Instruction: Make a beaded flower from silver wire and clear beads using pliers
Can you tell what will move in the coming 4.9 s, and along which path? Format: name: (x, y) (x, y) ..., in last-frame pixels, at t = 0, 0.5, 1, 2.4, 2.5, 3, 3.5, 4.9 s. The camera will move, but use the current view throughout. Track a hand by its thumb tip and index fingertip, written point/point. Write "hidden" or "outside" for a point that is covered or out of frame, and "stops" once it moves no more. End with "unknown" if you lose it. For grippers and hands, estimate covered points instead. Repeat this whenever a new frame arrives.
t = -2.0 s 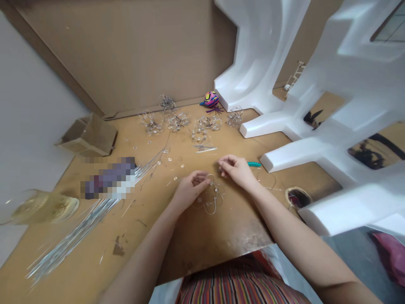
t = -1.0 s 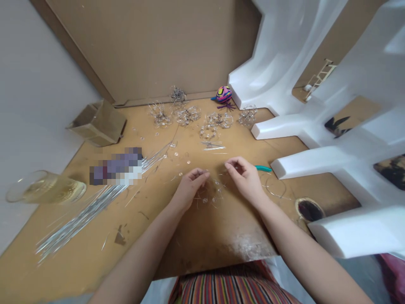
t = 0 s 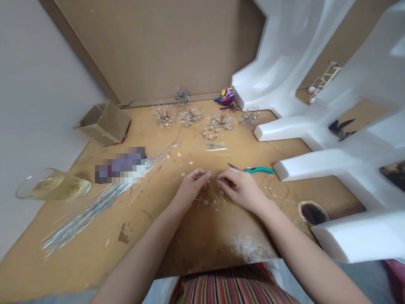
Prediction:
silver wire flower with clear beads: (212, 191) (214, 188) (216, 197) (217, 191) (217, 191) (219, 188) (222, 192) (213, 196)
left hand: (212, 174)/(209, 180) (215, 178)/(213, 175) (216, 183)/(216, 182) (209, 177)/(211, 174) (209, 178)/(214, 175) (214, 185)/(221, 179) (216, 190)/(224, 182) (213, 177)/(215, 181)
right hand: (222, 181)/(219, 183) (223, 178)/(222, 181) (221, 179)/(221, 181) (226, 183)/(224, 182) (228, 183)/(224, 181) (231, 185)/(227, 180) (230, 185)/(227, 182) (221, 187)/(223, 180)

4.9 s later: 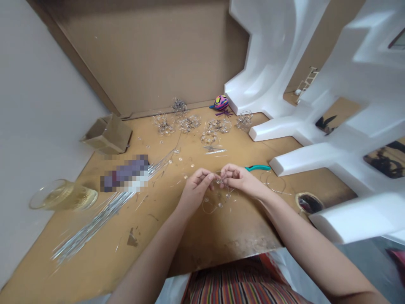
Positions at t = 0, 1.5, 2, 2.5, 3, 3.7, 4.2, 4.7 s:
silver wire flower with clear beads: (216, 193) (212, 195) (214, 202) (215, 202) (214, 204) (216, 204) (221, 210) (219, 208)
teal-handled needle-nose pliers: (250, 169) (260, 169) (251, 182) (252, 181) (252, 186) (258, 190) (261, 192) (251, 201)
right hand: (222, 183)/(223, 177) (271, 180)/(262, 174) (272, 185)/(259, 182) (273, 184)/(261, 182) (271, 190)/(264, 190) (282, 199)/(274, 197) (280, 198)/(273, 197) (269, 212)/(255, 209)

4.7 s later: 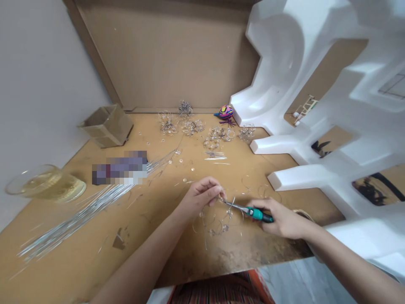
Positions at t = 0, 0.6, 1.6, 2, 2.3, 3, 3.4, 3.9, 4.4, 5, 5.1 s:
silver wire flower with clear beads: (220, 216) (219, 217) (220, 209) (226, 208) (226, 207) (224, 214) (225, 206) (228, 198) stops
teal-handled needle-nose pliers: (251, 212) (246, 213) (262, 206) (262, 205) (259, 203) (253, 202) (255, 198) (258, 195) stops
left hand: (220, 187)/(220, 192) (221, 186)/(219, 191) (219, 183)/(220, 188) (224, 186)/(230, 190) (224, 187)/(233, 191) (221, 186)/(233, 196) (227, 196)/(226, 182) (224, 189)/(226, 192) (221, 187)/(224, 193) stops
right hand: (268, 225)/(254, 221) (259, 228)/(248, 224) (275, 220)/(264, 211) (277, 213)/(270, 207) (274, 207)/(268, 205) (269, 209)/(263, 203) (269, 208)/(261, 200) (270, 204)/(264, 197) (268, 204)/(263, 197) (268, 199)/(267, 194) (268, 199)/(268, 196)

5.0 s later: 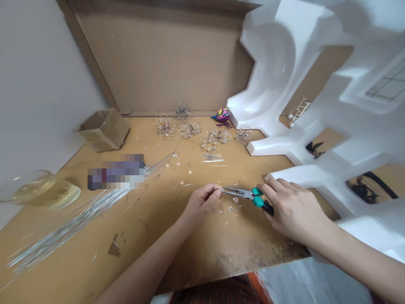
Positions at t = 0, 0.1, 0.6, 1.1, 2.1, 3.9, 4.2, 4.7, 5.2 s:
silver wire flower with clear beads: (226, 201) (226, 201) (224, 217) (227, 224) (232, 228) (234, 225) (235, 218) (233, 214) (233, 208)
teal-handled needle-nose pliers: (254, 196) (255, 196) (269, 196) (265, 204) (265, 200) (271, 203) (274, 187) (269, 200) (263, 199)
left hand: (220, 191)/(220, 198) (221, 191)/(221, 199) (220, 195)/(221, 204) (224, 204)/(226, 213) (230, 205)/(231, 213) (234, 209)/(235, 214) (232, 203)/(233, 207) (230, 199)/(230, 202) (228, 198)/(229, 202)
right hand: (264, 200)/(263, 195) (265, 201)/(265, 197) (285, 205)/(273, 195) (285, 212)/(264, 201) (277, 204)/(271, 198) (294, 209)/(287, 209) (293, 198)/(282, 187) (282, 206)/(275, 196) (276, 206)/(275, 198)

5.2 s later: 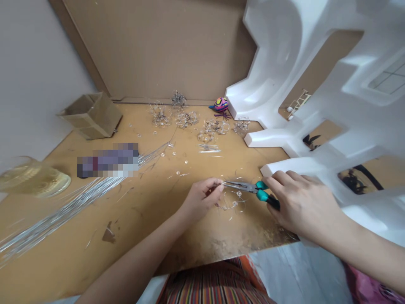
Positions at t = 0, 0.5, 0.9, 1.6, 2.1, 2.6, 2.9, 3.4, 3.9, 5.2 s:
teal-handled needle-nose pliers: (258, 189) (258, 190) (258, 190) (255, 184) (251, 184) stops
right hand: (270, 196)/(270, 188) (271, 197)/(268, 187) (269, 197)/(269, 189) (279, 183)/(272, 182) (275, 184)/(270, 182) (277, 185)/(273, 184) (279, 187)/(275, 185) (278, 184)/(273, 185) stops

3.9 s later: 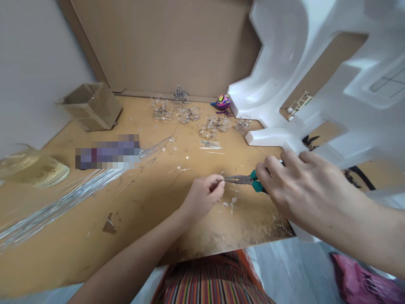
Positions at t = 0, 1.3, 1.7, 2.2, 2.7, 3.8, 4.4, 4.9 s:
teal-handled needle-nose pliers: (254, 180) (253, 179) (251, 179) (247, 180) (246, 180) (249, 179) (250, 178) (249, 176)
right hand: (281, 180)/(277, 181) (278, 179)/(274, 178) (275, 179)/(272, 177) (269, 181)/(269, 178) (267, 181)/(268, 178) (269, 181)/(272, 178) (269, 174)/(270, 175) (266, 173)/(266, 167)

